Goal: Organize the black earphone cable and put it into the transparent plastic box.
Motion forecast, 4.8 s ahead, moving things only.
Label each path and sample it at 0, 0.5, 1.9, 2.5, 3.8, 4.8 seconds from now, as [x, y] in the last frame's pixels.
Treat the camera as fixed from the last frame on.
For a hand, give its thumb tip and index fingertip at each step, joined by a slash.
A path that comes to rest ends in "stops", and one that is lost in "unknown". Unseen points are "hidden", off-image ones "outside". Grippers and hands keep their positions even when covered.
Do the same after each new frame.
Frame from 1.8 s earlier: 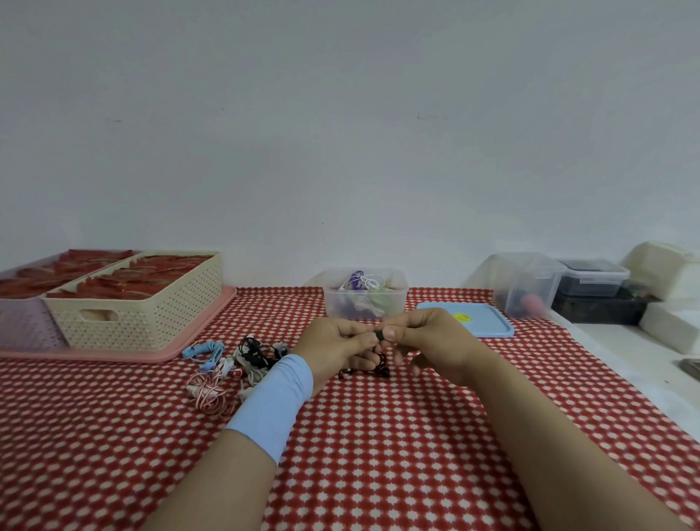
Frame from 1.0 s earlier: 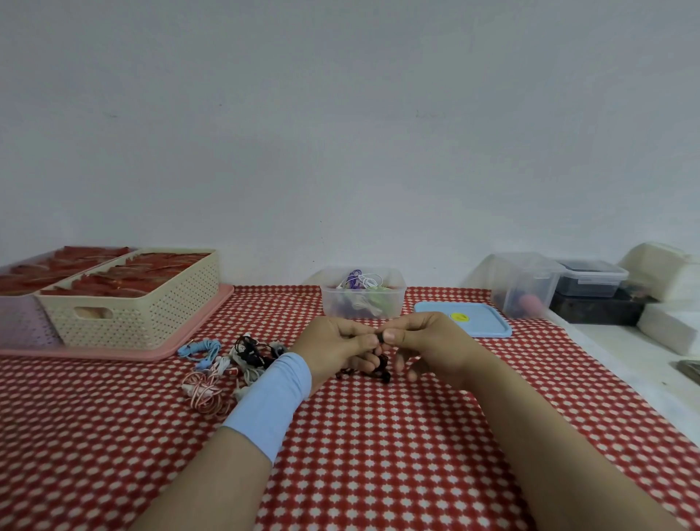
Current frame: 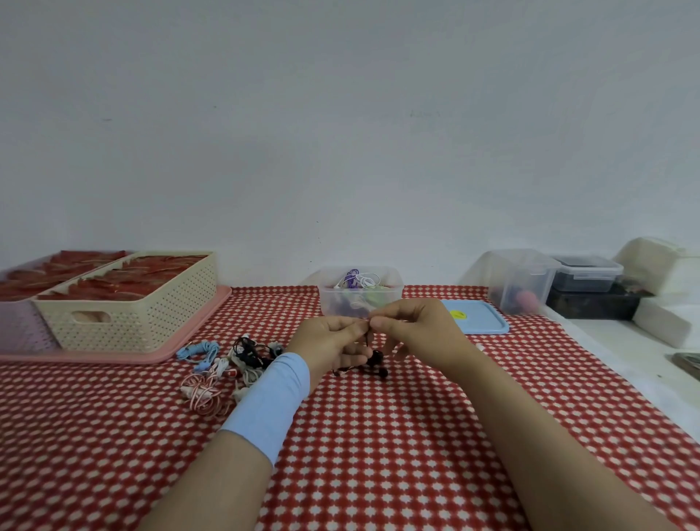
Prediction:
left hand: [367, 325]/[372, 326] [369, 339]/[375, 339] [369, 334]/[374, 331] [369, 343]/[374, 340] [412, 345]/[411, 338] [384, 330]/[388, 319]
right hand: [376, 322]/[370, 321] [376, 331]/[371, 338] [382, 328]/[369, 323] [375, 336]/[368, 336] [447, 311]/[440, 307] [413, 314]/[409, 318]

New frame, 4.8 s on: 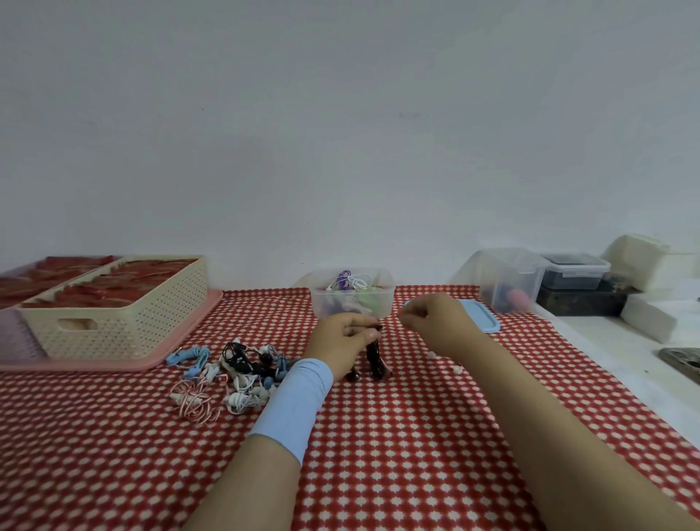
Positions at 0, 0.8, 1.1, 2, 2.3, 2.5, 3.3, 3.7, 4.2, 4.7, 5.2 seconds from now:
black earphone cable: [375, 359] [374, 358] [372, 363] [377, 362] [380, 359] [380, 358] [375, 361] [379, 370] [368, 372] stops
left hand: [375, 331]/[379, 321] [375, 329]/[378, 320] [375, 328]/[380, 325] [377, 333]/[383, 320] [380, 332]/[386, 322] [380, 329]/[387, 320] [377, 332]/[384, 323] [378, 337]/[388, 334] [376, 341]/[384, 342] stops
right hand: [405, 315]/[401, 319] [384, 317]/[379, 325] [381, 322]/[374, 325] [384, 330]/[373, 329] [386, 329]/[374, 329] [388, 325]/[374, 323] [383, 330]/[371, 331] [389, 330]/[377, 338] [388, 339]/[376, 336] stops

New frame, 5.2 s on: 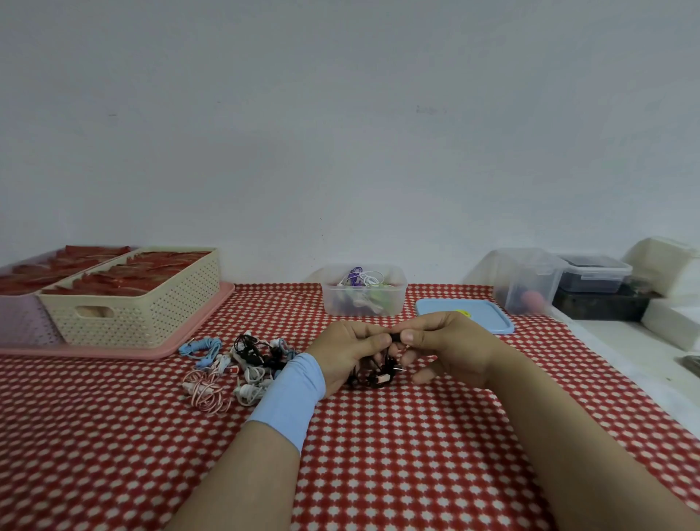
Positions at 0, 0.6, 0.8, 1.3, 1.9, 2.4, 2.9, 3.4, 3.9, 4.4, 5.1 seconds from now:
right hand: [401, 338]/[388, 336] [401, 336]/[389, 331] [399, 335]/[387, 329] [401, 328]/[390, 322] [397, 341]/[393, 335] [396, 336]/[394, 330] [401, 331]/[391, 329] [399, 336]/[394, 335] [405, 325]/[393, 324] [399, 334]/[393, 326] [397, 340]/[392, 336]

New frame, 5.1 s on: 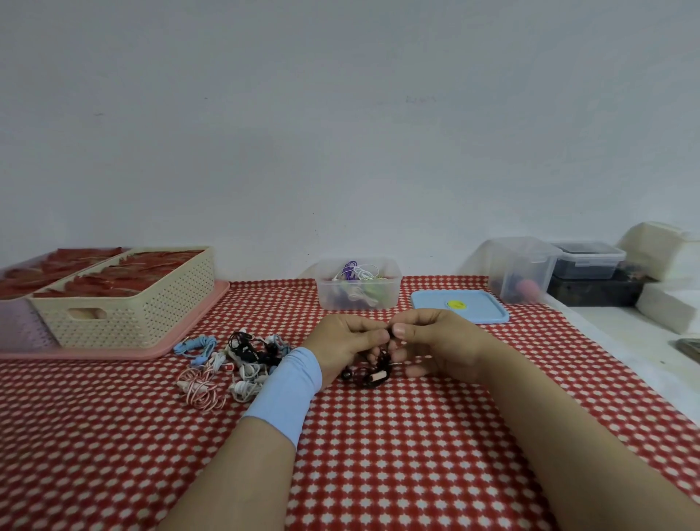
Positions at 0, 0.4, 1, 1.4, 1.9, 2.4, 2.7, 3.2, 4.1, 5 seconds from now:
black earphone cable: [377, 370] [380, 373] [385, 358] [381, 355] [366, 329] [357, 245] [350, 243] [349, 275] [362, 273] [362, 273]
black earphone cable: [245, 348] [245, 348] [245, 348] [245, 348] [245, 348] [245, 348] [245, 348] [245, 348] [251, 327] [405, 313]
left hand: [386, 335]/[393, 332] [386, 338]/[394, 332] [387, 330]/[384, 317] [384, 326]/[381, 316] [378, 300]/[377, 285] [337, 233]/[340, 224] [337, 248]/[337, 246] [321, 268]/[323, 265] [248, 317]/[248, 327] [408, 296]/[401, 321]
right hand: [390, 332]/[386, 329] [390, 337]/[387, 334] [386, 314]/[386, 311] [385, 309]/[381, 316] [371, 334]/[365, 321] [370, 245]/[366, 237] [355, 241]/[358, 231] [351, 261]/[358, 276] [272, 330]/[254, 312] [434, 293]/[428, 299]

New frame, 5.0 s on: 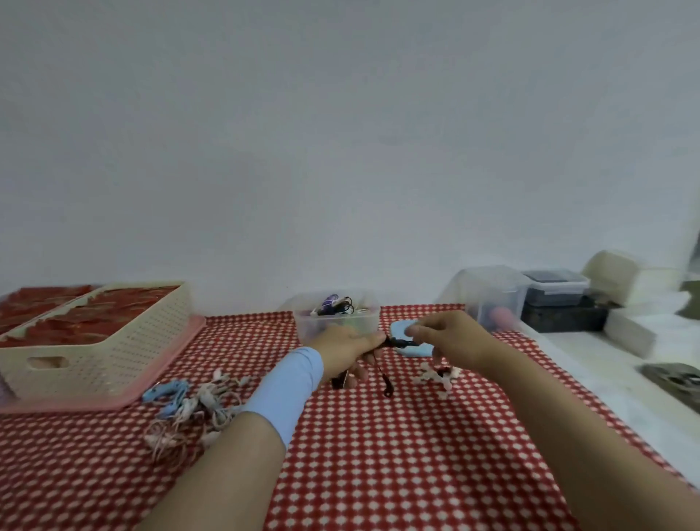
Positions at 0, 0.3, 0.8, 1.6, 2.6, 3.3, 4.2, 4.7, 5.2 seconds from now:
black earphone cable: [383, 350] [376, 373] [380, 377] [380, 369] [379, 378] [376, 387] [377, 391] stops
left hand: [385, 333]/[379, 358] [368, 345]/[354, 354] [385, 394]/[387, 381] [374, 368]/[377, 354] [377, 364]/[385, 360] [376, 355]/[386, 356] [379, 360]/[383, 355] [375, 362]/[379, 352] [376, 372]/[381, 365]
right hand: [411, 329]/[406, 334] [443, 360]/[429, 359] [427, 367]/[417, 362] [389, 355]/[379, 353] [386, 361]/[375, 356] [389, 352]/[377, 347] [384, 361]/[377, 353] [384, 353]/[376, 350] [381, 372]/[374, 367]

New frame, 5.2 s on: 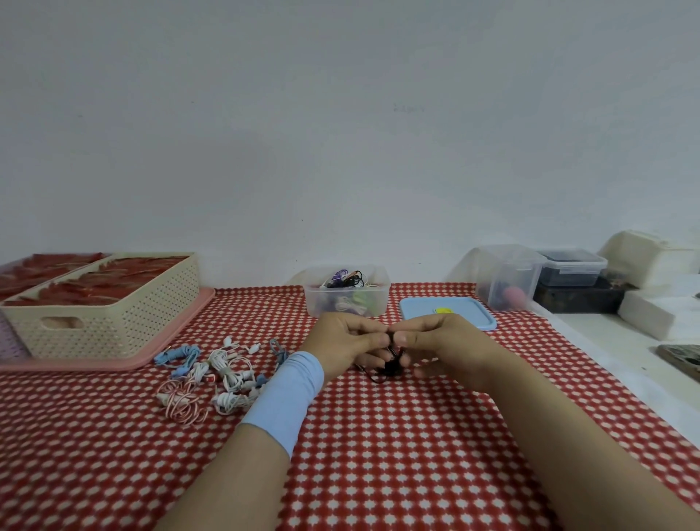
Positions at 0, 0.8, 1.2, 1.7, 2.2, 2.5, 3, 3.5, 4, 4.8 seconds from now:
left hand: [386, 341]/[392, 335] [388, 321]/[388, 319] [385, 333]/[391, 326] [380, 322]/[385, 314] [362, 342]/[364, 345] [376, 324]/[387, 320] [373, 323]/[383, 313] [381, 327]/[390, 315] [381, 333]/[392, 325] [382, 334]/[393, 325]
right hand: [392, 341]/[385, 336] [392, 323]/[387, 318] [394, 329]/[386, 329] [399, 324]/[397, 324] [438, 320]/[428, 317] [457, 337]/[443, 335] [408, 316]/[403, 313] [392, 324]/[384, 319] [396, 331]/[387, 324] [396, 331]/[389, 329]

